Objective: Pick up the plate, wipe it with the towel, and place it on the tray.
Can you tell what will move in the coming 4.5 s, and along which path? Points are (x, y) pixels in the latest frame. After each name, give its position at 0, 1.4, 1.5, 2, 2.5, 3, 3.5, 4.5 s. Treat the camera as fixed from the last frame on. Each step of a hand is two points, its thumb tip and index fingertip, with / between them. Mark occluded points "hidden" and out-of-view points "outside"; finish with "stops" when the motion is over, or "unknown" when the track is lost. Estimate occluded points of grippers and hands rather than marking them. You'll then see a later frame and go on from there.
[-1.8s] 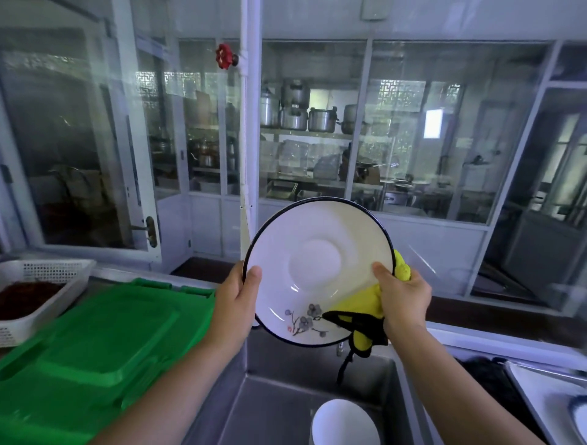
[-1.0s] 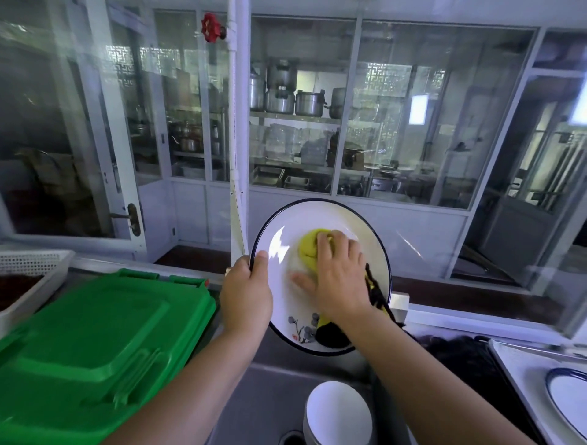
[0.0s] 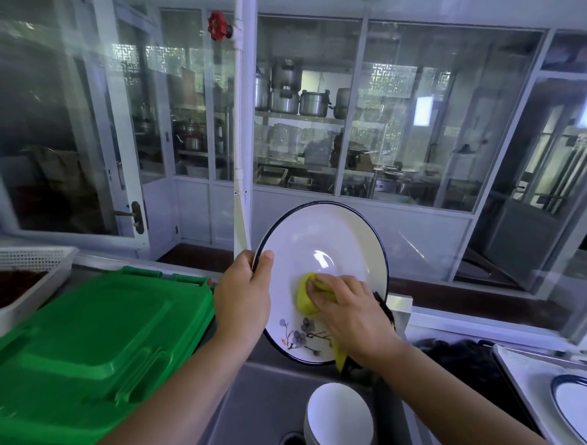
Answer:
black-rimmed floral deep plate: (320, 282) (315, 290) (314, 288) (327, 268) (345, 232) (346, 218) (343, 225) (346, 264)
yellow towel with black trim: (323, 307) (321, 351) (327, 344) (330, 322) (328, 291) (348, 284) (344, 287) (367, 247)
left hand: (266, 248)/(262, 276) (258, 255)/(252, 285) (257, 254)/(253, 283) (275, 229)/(266, 263) (285, 246)/(290, 259) (299, 207)/(295, 213) (286, 231)/(295, 223) (291, 242)/(296, 253)
right hand: (325, 309)/(309, 285) (316, 352)/(297, 337) (330, 346)/(310, 334) (342, 330)/(321, 313) (343, 294)/(326, 282) (357, 280)/(342, 274) (353, 281)/(339, 277) (360, 232)/(371, 211)

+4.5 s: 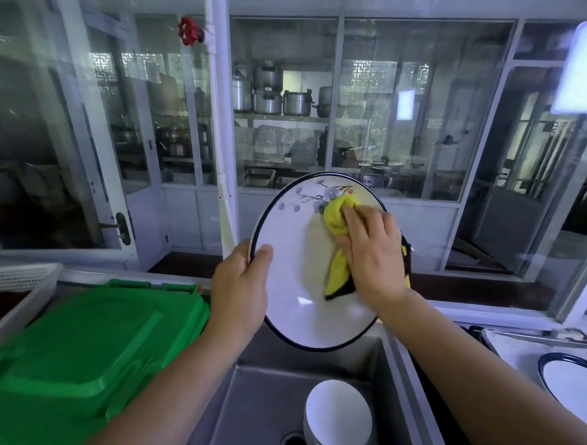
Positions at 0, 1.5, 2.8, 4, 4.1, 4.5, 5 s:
black-rimmed floral deep plate: (323, 261) (311, 272) (319, 288) (299, 269) (298, 270) (309, 274) (322, 268)
yellow towel with black trim: (347, 243) (339, 248) (332, 243) (293, 333) (294, 333) (322, 328) (350, 318)
left hand: (266, 243)/(274, 254) (259, 247)/(263, 258) (265, 258)/(266, 269) (248, 252)/(254, 272) (245, 251)/(248, 272) (253, 261)/(261, 270) (271, 254)/(277, 265)
right hand: (338, 229)/(349, 207) (335, 252)/(336, 218) (328, 252)/(304, 231) (273, 380)/(281, 330) (283, 378)/(283, 325) (295, 342)/(301, 310) (338, 318)/(344, 309)

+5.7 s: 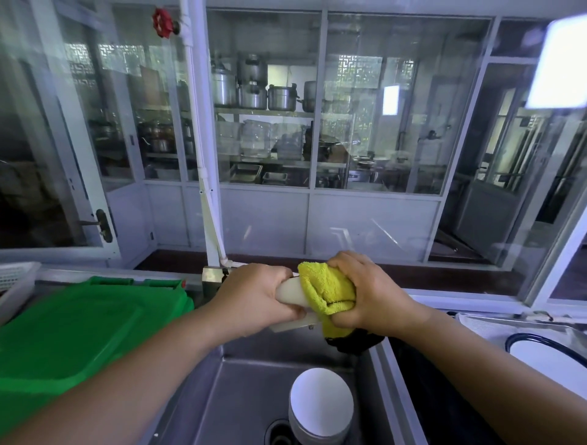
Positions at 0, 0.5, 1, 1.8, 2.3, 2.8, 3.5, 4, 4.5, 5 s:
black-rimmed floral deep plate: (298, 298) (298, 290) (288, 271) (286, 241) (283, 244) (279, 248) (275, 232) (273, 241) (282, 240) (284, 228)
yellow towel with black trim: (332, 298) (335, 270) (335, 268) (316, 243) (318, 220) (332, 250) (277, 267) (290, 281) (300, 289) (324, 270)
left hand: (310, 312)/(298, 290) (303, 282)/(288, 269) (275, 260)/(267, 247) (265, 225)/(253, 219) (270, 234)/(258, 225) (253, 237)/(248, 228) (255, 218)/(249, 219) (250, 217)/(242, 221) (249, 214)/(248, 219) (239, 209)/(246, 211)
right hand: (328, 313)/(320, 266) (313, 279)/(329, 236) (335, 251)/(339, 228) (317, 255)/(314, 223) (313, 219)/(311, 194) (339, 220)/(331, 206) (272, 272)/(266, 244) (286, 291)/(275, 274) (292, 296)/(281, 282) (299, 275)/(304, 249)

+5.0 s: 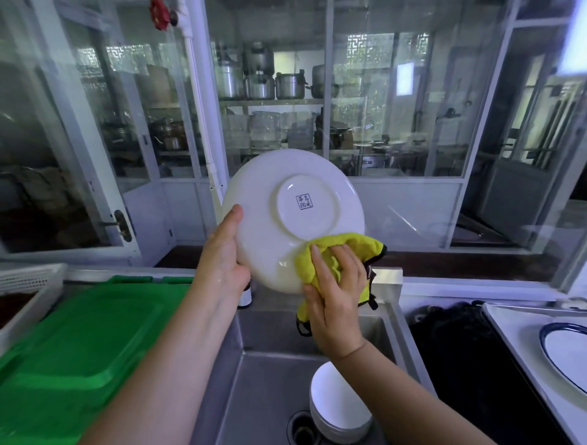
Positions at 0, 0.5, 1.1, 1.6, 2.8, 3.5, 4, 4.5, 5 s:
black-rimmed floral deep plate: (293, 222) (290, 248) (287, 254) (278, 286) (319, 306) (393, 326) outside outside (564, 355)
yellow towel with black trim: (338, 266) (349, 235) (331, 232) (288, 253) (307, 305) (442, 342) outside outside outside
left hand: (245, 204)/(253, 207) (248, 239)/(249, 231) (269, 247)/(262, 240) (266, 272)/(256, 261) (286, 322)/(278, 291) (415, 364)/(403, 327) outside outside outside
right hand: (311, 272)/(315, 245) (343, 229)/(340, 201) (322, 210)/(314, 182) (263, 235)/(259, 214) (292, 261)/(317, 278) (431, 306)/(455, 315) outside outside outside

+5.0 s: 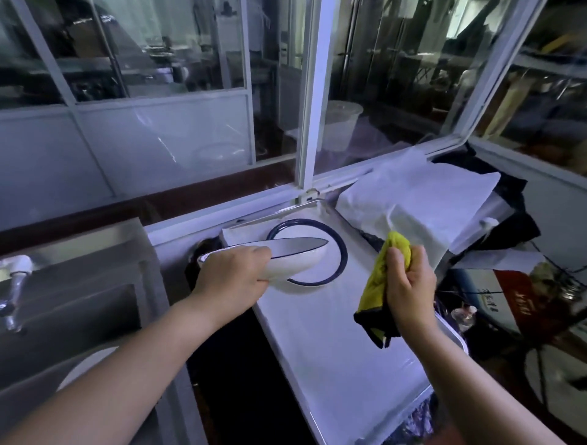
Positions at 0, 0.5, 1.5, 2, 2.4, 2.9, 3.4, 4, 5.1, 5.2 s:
black-rimmed floral deep plate: (269, 258) (297, 237) (301, 252) (301, 253) (295, 240) stops
yellow towel with black trim: (382, 289) (395, 277) (379, 286) (371, 292) (309, 290) (54, 384) (48, 398) (56, 396) outside outside
small plain white plate: (90, 370) (90, 370) (90, 370) (90, 370) (90, 370) (90, 370) (88, 388) (90, 389) outside outside
left hand: (252, 291)/(253, 277) (297, 256)/(308, 250) (312, 276)/(320, 277) (311, 282)/(315, 281) (253, 306)/(250, 295) (17, 428)/(18, 432) (40, 412)/(39, 421) (45, 403)/(50, 414) outside outside
right hand: (395, 249)/(397, 263) (386, 251)/(391, 256) (364, 264)/(369, 270) (355, 275)/(363, 278) (294, 274)/(300, 276) (37, 368)/(58, 362) (43, 382)/(54, 381) (54, 378)/(61, 376) outside outside

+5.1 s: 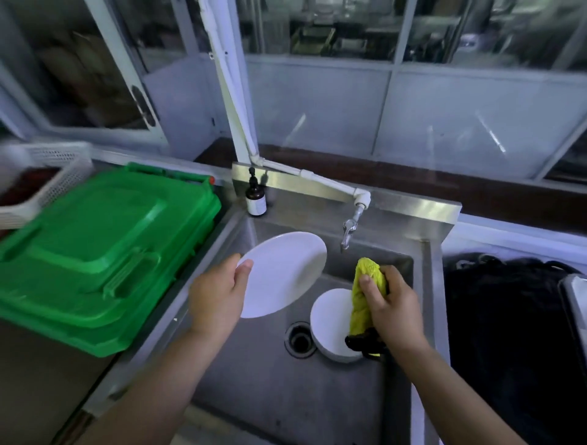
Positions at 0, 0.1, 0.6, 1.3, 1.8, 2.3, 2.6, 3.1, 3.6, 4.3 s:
yellow towel with black trim: (366, 306) (363, 296) (363, 171) (310, 108) (297, 104) (324, 120) (239, 195) (347, 100) (322, 92) (313, 128)
small plain white plate: (278, 274) (278, 269) (277, 191) (223, 153) (198, 139) (195, 123) (199, 100) (227, 141) (224, 134) (226, 161)
left hand: (249, 259)/(234, 283) (245, 255)/(233, 277) (216, 152)/(194, 198) (111, 67)/(155, 123) (81, 48)/(130, 91) (88, 36)/(122, 90) (85, 25)/(121, 70) (129, 41)/(147, 118) (125, 39)/(158, 106) (109, 52)/(140, 125)
right hand: (364, 277)/(369, 284) (364, 266)/(369, 275) (351, 130)/(388, 106) (270, 65)/(264, 11) (265, 70)/(257, 28) (304, 98)/(284, 51) (226, 195)/(186, 156) (304, 81)/(294, 40) (303, 47)/outside (271, 68)/(294, 41)

